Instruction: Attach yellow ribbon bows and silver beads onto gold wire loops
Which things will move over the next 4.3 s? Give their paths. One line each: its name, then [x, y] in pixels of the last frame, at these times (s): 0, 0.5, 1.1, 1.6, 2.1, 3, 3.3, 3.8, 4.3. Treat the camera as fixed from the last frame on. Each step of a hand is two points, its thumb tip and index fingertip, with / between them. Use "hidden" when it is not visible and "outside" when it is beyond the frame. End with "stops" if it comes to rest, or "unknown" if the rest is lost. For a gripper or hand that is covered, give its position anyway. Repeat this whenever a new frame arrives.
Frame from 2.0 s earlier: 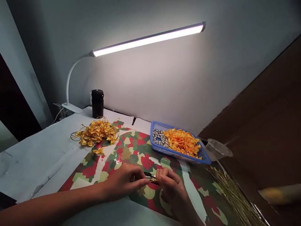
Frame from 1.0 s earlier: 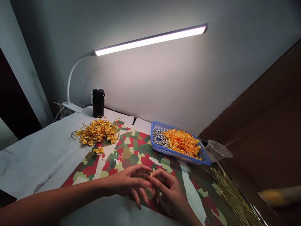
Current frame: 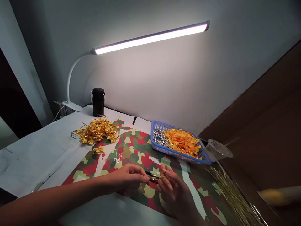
thin gold wire loop: [156, 177] [157, 177] [159, 180] [153, 183] [149, 178] [149, 179] [145, 172] [148, 178] [147, 179]
left hand: [151, 178]/[145, 181] [151, 179]/[147, 182] [152, 194]/[153, 191] [154, 189]/[147, 190] [149, 180]/[145, 184] [142, 177]/[141, 190] [137, 173]/[137, 184] [140, 177]/[142, 185] [141, 180]/[143, 186]
right hand: [164, 169]/[163, 172] [167, 168]/[165, 170] [167, 171]/[160, 170] [155, 179]/[149, 177] [155, 175]/[151, 170] [155, 178]/[154, 175] [170, 167]/[170, 168] [155, 175]/[156, 182] [152, 176]/[155, 171]

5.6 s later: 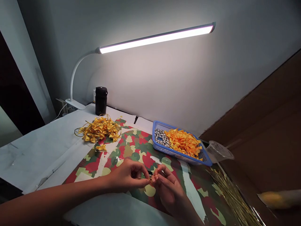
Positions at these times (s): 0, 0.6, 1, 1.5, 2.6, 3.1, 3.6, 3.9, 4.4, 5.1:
thin gold wire loop: [151, 180] [154, 176] [150, 175] [151, 175] [149, 178] [139, 177] [150, 183] [149, 182] [149, 182] [150, 179]
left hand: [151, 182]/[148, 183] [151, 177]/[146, 179] [150, 173]/[145, 176] [149, 173]/[145, 176] [151, 169]/[145, 175] [142, 151]/[138, 147] [153, 184]/[148, 184] [151, 183]/[146, 183] [150, 181]/[146, 182] [150, 179]/[147, 181]
right hand: [159, 174]/[158, 173] [172, 164]/[166, 163] [148, 176]/[146, 180] [154, 176]/[157, 181] [155, 181]/[155, 184] [154, 182]/[155, 185] [152, 182]/[153, 186] [153, 182]/[153, 186] [152, 183]/[153, 187] [149, 182]/[151, 182]

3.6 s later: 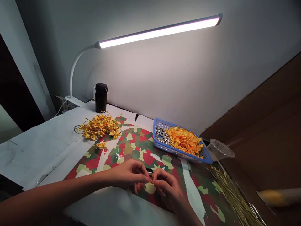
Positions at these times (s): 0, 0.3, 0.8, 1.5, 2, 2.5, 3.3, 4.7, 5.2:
thin gold wire loop: [150, 180] [149, 180] [149, 179] [150, 176] [151, 176] [150, 175] [149, 176] [143, 184] [142, 184]
left hand: [154, 182]/[148, 181] [151, 180]/[146, 181] [151, 179]/[146, 180] [151, 176]/[147, 178] [150, 172]/[146, 175] [149, 173]/[145, 174] [151, 178]/[147, 178] [152, 178]/[148, 182] [151, 176]/[147, 180]

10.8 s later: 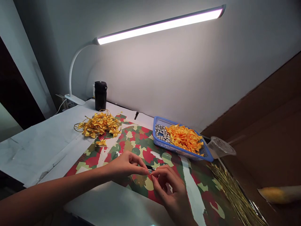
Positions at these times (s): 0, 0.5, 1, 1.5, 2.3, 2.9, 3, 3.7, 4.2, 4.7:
thin gold wire loop: [138, 178] [135, 176] [135, 176] [134, 176] [134, 176] [132, 170] [132, 169] [130, 163] stops
small silver bead: [151, 174] [152, 173] [152, 174] [152, 173] [153, 172] [159, 167] [160, 164] [180, 141] hidden hidden
left hand: [152, 171]/[147, 174] [151, 167]/[146, 170] [151, 167]/[146, 170] [152, 163]/[144, 167] [151, 162]/[143, 166] [151, 185]/[148, 185] [152, 195]/[159, 195] [141, 147]/[141, 149] [144, 198]/[166, 196] [164, 151]/[175, 141]
right hand: [153, 175]/[151, 180] [154, 175]/[153, 179] [153, 175]/[151, 176] [153, 174]/[152, 180] [153, 173]/[152, 179] [158, 168]/[157, 170] [160, 165]/[158, 167] [181, 139]/[179, 146] [174, 127]/[174, 125] [170, 126]/[169, 123]

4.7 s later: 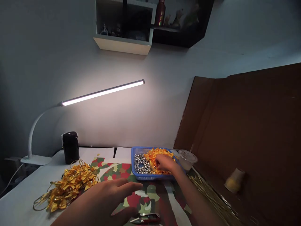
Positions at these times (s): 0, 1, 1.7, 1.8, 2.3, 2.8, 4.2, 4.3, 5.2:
yellow ribbon bow: hidden [135, 168] [141, 180] [141, 181] [142, 198] [144, 201] [137, 189] [136, 187] [138, 166]
left hand: [137, 207]/[146, 189] [135, 159]/[133, 160] [138, 178]/[138, 182] [138, 180]/[137, 182] [141, 191]/[133, 195] [142, 194]/[134, 198] [135, 187]/[126, 187] [137, 183]/[129, 184] [139, 170]/[137, 161]
right hand: [149, 159]/[149, 156] [136, 167]/[139, 168] [140, 178]/[144, 179] [141, 179]/[144, 180] [145, 190]/[148, 187] [150, 193]/[150, 192] [139, 190]/[145, 190] [139, 185]/[145, 184] [142, 164]/[146, 170]

